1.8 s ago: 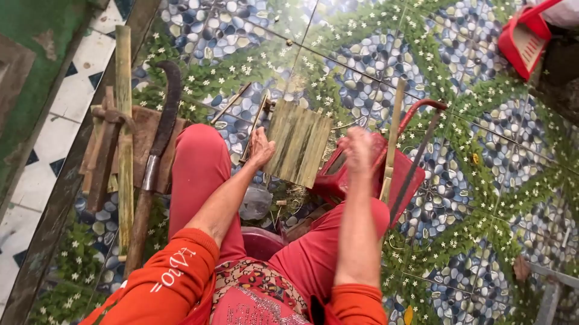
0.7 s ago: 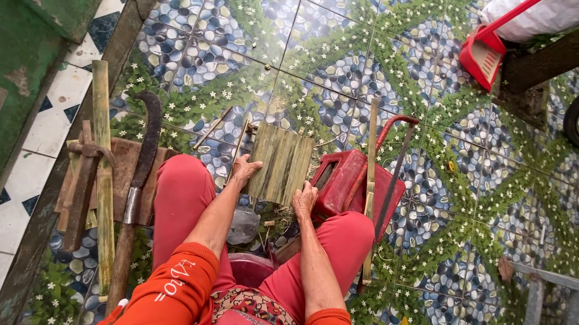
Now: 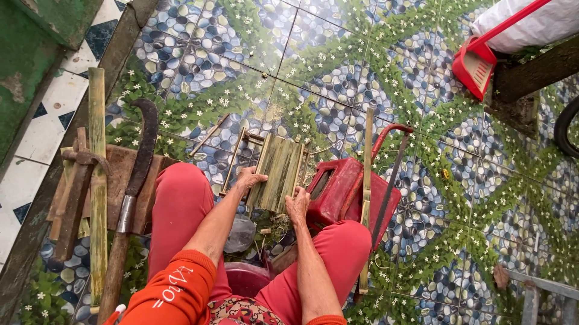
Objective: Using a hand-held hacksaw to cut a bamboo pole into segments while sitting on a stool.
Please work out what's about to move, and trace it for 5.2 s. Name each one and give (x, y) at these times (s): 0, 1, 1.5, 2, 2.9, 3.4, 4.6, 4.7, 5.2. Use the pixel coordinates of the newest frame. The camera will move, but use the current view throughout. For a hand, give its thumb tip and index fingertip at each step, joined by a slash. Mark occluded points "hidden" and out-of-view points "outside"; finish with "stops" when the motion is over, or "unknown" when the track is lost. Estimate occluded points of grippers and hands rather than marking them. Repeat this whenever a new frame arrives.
bundle of short bamboo slats: (276, 173) (287, 170) (280, 157) (175, 115) (96, 186) (102, 185) (113, 184) (113, 184) (108, 192)
left hand: (267, 175)/(261, 169) (284, 179)/(282, 177) (303, 174)/(295, 171) (215, 134)/(209, 126) (98, 200)/(91, 182) (98, 181)/(98, 176) (102, 211)/(99, 169) (106, 216)/(101, 171) (135, 190)/(113, 164)
right hand: (287, 198)/(295, 188) (266, 189)/(280, 186) (277, 194)/(293, 181) (218, 193)/(241, 144) (248, 215)/(248, 203) (255, 216)/(254, 205) (255, 215)/(256, 201) (260, 215)/(260, 202) (403, 215)/(406, 207)

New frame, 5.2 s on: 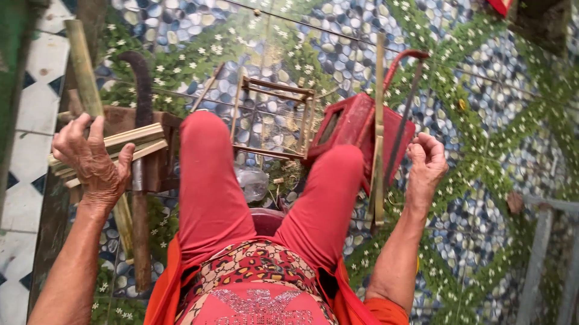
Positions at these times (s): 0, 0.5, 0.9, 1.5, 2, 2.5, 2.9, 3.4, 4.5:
small bamboo stool frame: (272, 120) (272, 120) (272, 120) (272, 120) (272, 120) (272, 120) (272, 120) (272, 120) (256, 137)
long bamboo strip: (378, 131) (378, 131) (379, 120) (291, 105) (207, 101) (150, 103) (170, 101) (225, 62) (252, 48)
short bamboo strip: hidden (376, 170) (381, 160) (323, 161) (263, 162) (208, 161) (211, 168) (245, 131) (261, 86)
red-framed hacksaw: (394, 122) (394, 122) (394, 122) (394, 122) (387, 124) (388, 129) (412, 105) (319, 83) (291, 61)
left hand: (130, 144)/(101, 119) (245, 148)/(247, 137) (256, 164)/(258, 159) (335, 156)/(331, 139) (248, 127)/(248, 117) (191, 120)/(191, 111) (206, 121)/(206, 110) (261, 80)/(254, 72) outside
right hand: (416, 145)/(419, 136) (372, 180)/(383, 175) (371, 172)/(384, 167) (319, 186)/(330, 164) (361, 198)/(378, 188) (371, 203)/(380, 203) (392, 196)/(398, 200) (328, 176)/(341, 168) (317, 132)/(306, 129)

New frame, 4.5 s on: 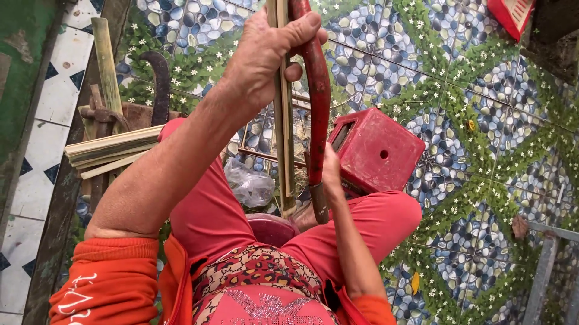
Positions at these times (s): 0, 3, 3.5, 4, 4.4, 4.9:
small bamboo stool frame: (270, 144) (454, 250) (392, 263) (395, 261) (408, 247) (408, 247)
long bamboo strip: (280, 63) hidden hidden (196, 119) (215, 116) (216, 91)
short bamboo strip: (287, 99) hidden hidden (214, 112) (231, 114) (231, 95)
red-framed hacksaw: (315, 77) hidden hidden (252, 108) (262, 106) (258, 82)
right hand: (330, 145)/(319, 140) (469, 262)/(473, 262) (364, 261)/(372, 261) (363, 240)/(365, 243) (381, 173)/(369, 178) (378, 171)/(372, 176)

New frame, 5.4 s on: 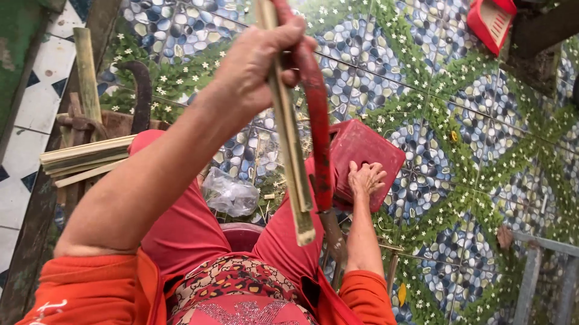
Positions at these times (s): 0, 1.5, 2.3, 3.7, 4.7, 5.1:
long bamboo strip: (279, 90) (185, 58) (217, 74) (213, 67) (96, 104) (129, 87)
short bamboo strip: (289, 113) (203, 87) (231, 108) (228, 95) (118, 121) (153, 120)
red-framed hacksaw: (312, 86) (219, 50) (246, 71) (245, 63) (133, 82) (161, 76)
red plastic stool: (362, 162) (277, 111) (213, 163) stops
brown wooden stool: hidden (345, 159) (345, 159) (396, 154) (292, 120) (277, 137)
left hand: (301, 27)/(301, 31) outside (236, 24)/(236, 26) (231, 4)/(233, 9) (92, 1)/(107, 16) (140, 25)/(148, 33)
right hand: (353, 162)/(361, 167) (272, 115)/(285, 121) (346, 134)/(346, 137) (420, 168)/(420, 168) (340, 135)/(332, 130) (310, 149)/(302, 143)

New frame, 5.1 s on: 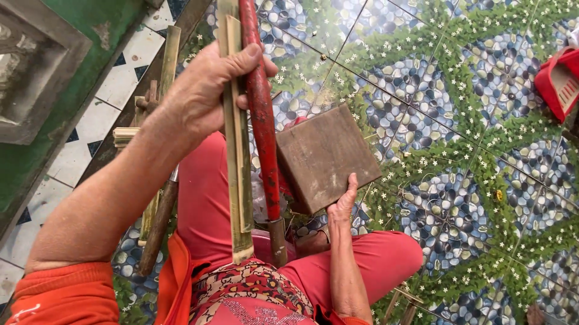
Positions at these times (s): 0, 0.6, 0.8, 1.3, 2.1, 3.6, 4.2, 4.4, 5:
long bamboo strip: (230, 95) (300, 89) (309, 85) (330, 112) (356, 143) (353, 164) (357, 168) stops
short bamboo strip: (241, 126) (300, 139) (305, 140) (320, 163) (320, 179) (305, 157) (311, 163) stops
red-framed hacksaw: (258, 90) (322, 94) (328, 95) (344, 118) (422, 156) (462, 192) (411, 171) (405, 175) (398, 173)
brown wooden stool: (327, 158) (332, 158) (328, 159) (325, 173) stops
left hand: (259, 47)/(256, 51) (327, 71)/(321, 75) (337, 79)/(331, 84) (351, 115)/(346, 114) (370, 142)/(374, 147) (351, 158)/(349, 160) (359, 170)/(358, 162) (356, 172)/(360, 163) (352, 170)/(357, 168)
right hand: (354, 175)/(346, 168) (350, 179)/(342, 173) (346, 185)/(338, 179) (335, 219)/(329, 201) (344, 232)/(339, 243) (338, 262)/(338, 266) (330, 255)/(329, 258) (329, 253)/(325, 261) (325, 253)/(324, 262)

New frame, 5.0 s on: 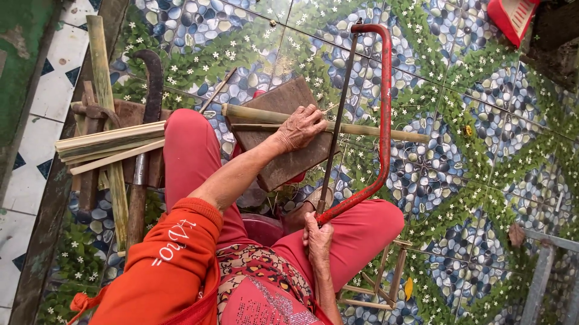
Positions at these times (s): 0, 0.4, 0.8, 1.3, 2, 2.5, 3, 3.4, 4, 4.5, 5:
red-framed hacksaw: (364, 122) (361, 121) (360, 119) (355, 117) (352, 118) (345, 117) (353, 115) (352, 117) (349, 115) stops
right hand: (308, 217)/(309, 225) (308, 216)/(306, 228) (308, 215)/(304, 228) (307, 216)/(306, 221) (305, 217)/(309, 226) (305, 217)/(310, 223) (311, 216)/(315, 225) (312, 216)/(316, 221) (313, 213)/(329, 215) stops

